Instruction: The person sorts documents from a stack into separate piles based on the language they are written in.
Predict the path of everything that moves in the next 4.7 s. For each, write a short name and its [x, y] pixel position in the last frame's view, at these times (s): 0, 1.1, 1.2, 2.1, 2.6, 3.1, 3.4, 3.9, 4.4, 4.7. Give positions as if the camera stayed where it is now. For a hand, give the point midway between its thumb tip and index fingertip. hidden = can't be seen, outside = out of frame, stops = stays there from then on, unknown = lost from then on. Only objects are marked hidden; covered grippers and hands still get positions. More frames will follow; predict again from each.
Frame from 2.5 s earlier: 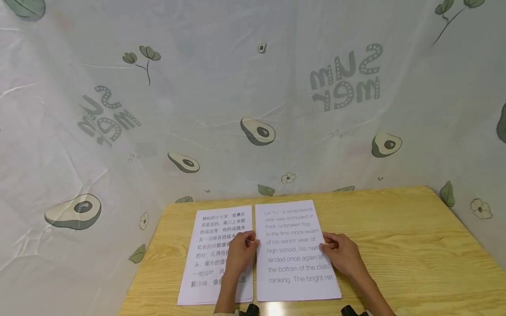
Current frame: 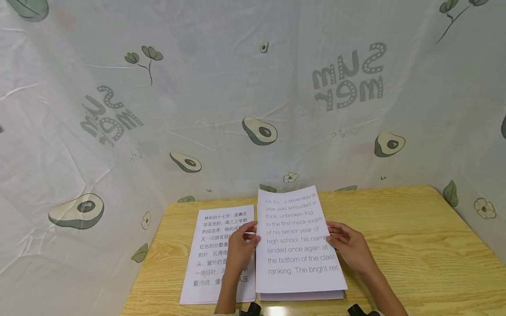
white sheet with English text: [296, 238] [314, 235] [319, 234] [357, 240] [373, 242] stops
left hand: [263, 230] [280, 228] [284, 228] [321, 231] [336, 234] [338, 235] [338, 234] [311, 231] [284, 234] [273, 234]
right hand: [330, 230] [351, 227] [355, 228] [393, 234] unknown

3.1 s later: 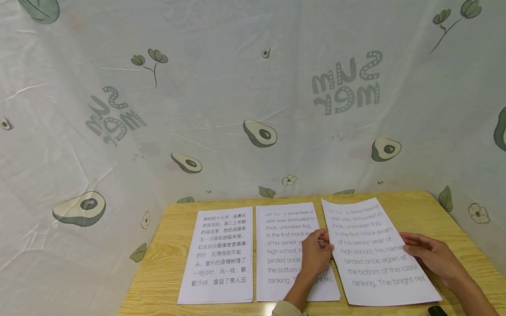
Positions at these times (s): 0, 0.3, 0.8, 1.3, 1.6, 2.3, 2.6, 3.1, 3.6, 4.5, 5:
left hand: [336, 237] [335, 236] [308, 233] [282, 235] [271, 235] [261, 236] stops
right hand: [402, 238] [407, 239] [390, 238] [353, 238] [342, 237] [330, 234] [331, 236] [327, 241] [326, 242] [323, 240] [326, 235]

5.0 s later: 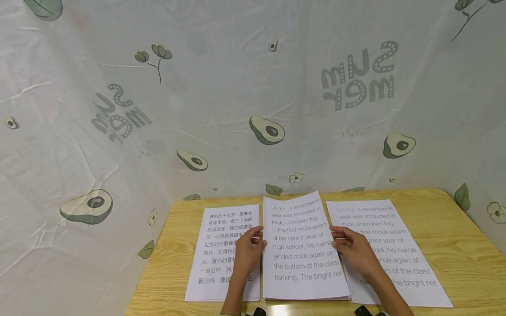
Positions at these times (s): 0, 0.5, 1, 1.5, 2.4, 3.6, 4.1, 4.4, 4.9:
white sheet with English text: [300, 244] [301, 238] [301, 236] [302, 236] [334, 240] [378, 246] [386, 246] stops
left hand: [269, 235] [267, 230] [267, 228] [267, 227] [297, 230] [338, 235] [345, 234] [348, 234] [340, 230]
right hand: [335, 235] [338, 230] [339, 227] [340, 226] [371, 232] unknown

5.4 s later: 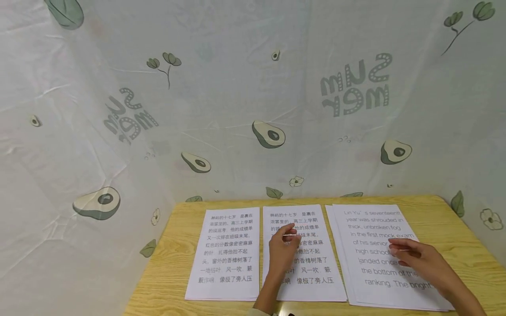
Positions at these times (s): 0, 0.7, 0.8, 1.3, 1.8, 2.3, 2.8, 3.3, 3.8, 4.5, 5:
white sheet with Chinese text: [300, 251] [300, 251] [300, 251] [300, 251] [300, 251] [301, 250] [300, 250] [299, 249] [299, 248] [300, 241] [300, 238]
left hand: [302, 230] [276, 233] [274, 233] [268, 234] [269, 237] [271, 242] [271, 239] [272, 237] [273, 237] [268, 233] [266, 229]
right hand: [395, 244] [352, 243] [349, 243] [340, 241] [338, 242] [336, 243] [334, 244] [332, 242] [332, 242] [336, 234] [338, 231]

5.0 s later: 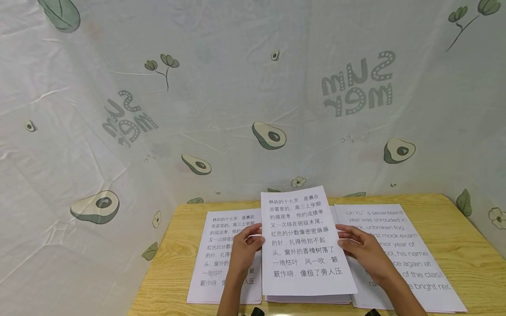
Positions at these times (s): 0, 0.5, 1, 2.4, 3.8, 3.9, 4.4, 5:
white sheet with Chinese text: [303, 240] [301, 238] [292, 240] [243, 250] [230, 254] stops
left hand: [268, 231] [265, 230] [258, 231] [216, 241] [202, 242] [203, 242] [224, 239] [254, 235]
right hand: [341, 232] [340, 231] [331, 234] [280, 243] [268, 248] [271, 248] [285, 247] [318, 243]

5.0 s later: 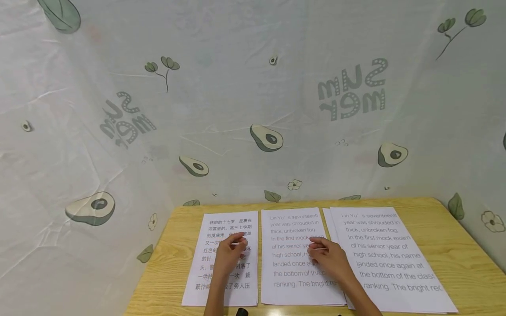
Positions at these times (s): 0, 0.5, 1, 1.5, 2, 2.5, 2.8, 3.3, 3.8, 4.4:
white sheet with English text: [299, 255] [299, 255] [299, 255] [299, 255] [299, 254] [298, 253] [298, 251] [297, 251] [298, 244] [298, 240]
left hand: [251, 237] [266, 236] [265, 238] [267, 241] [269, 242] [270, 240] [272, 240] [270, 240] [265, 235] [264, 233]
right hand: [313, 245] [331, 243] [334, 244] [333, 246] [332, 247] [330, 244] [328, 243] [329, 241] [333, 235] [336, 232]

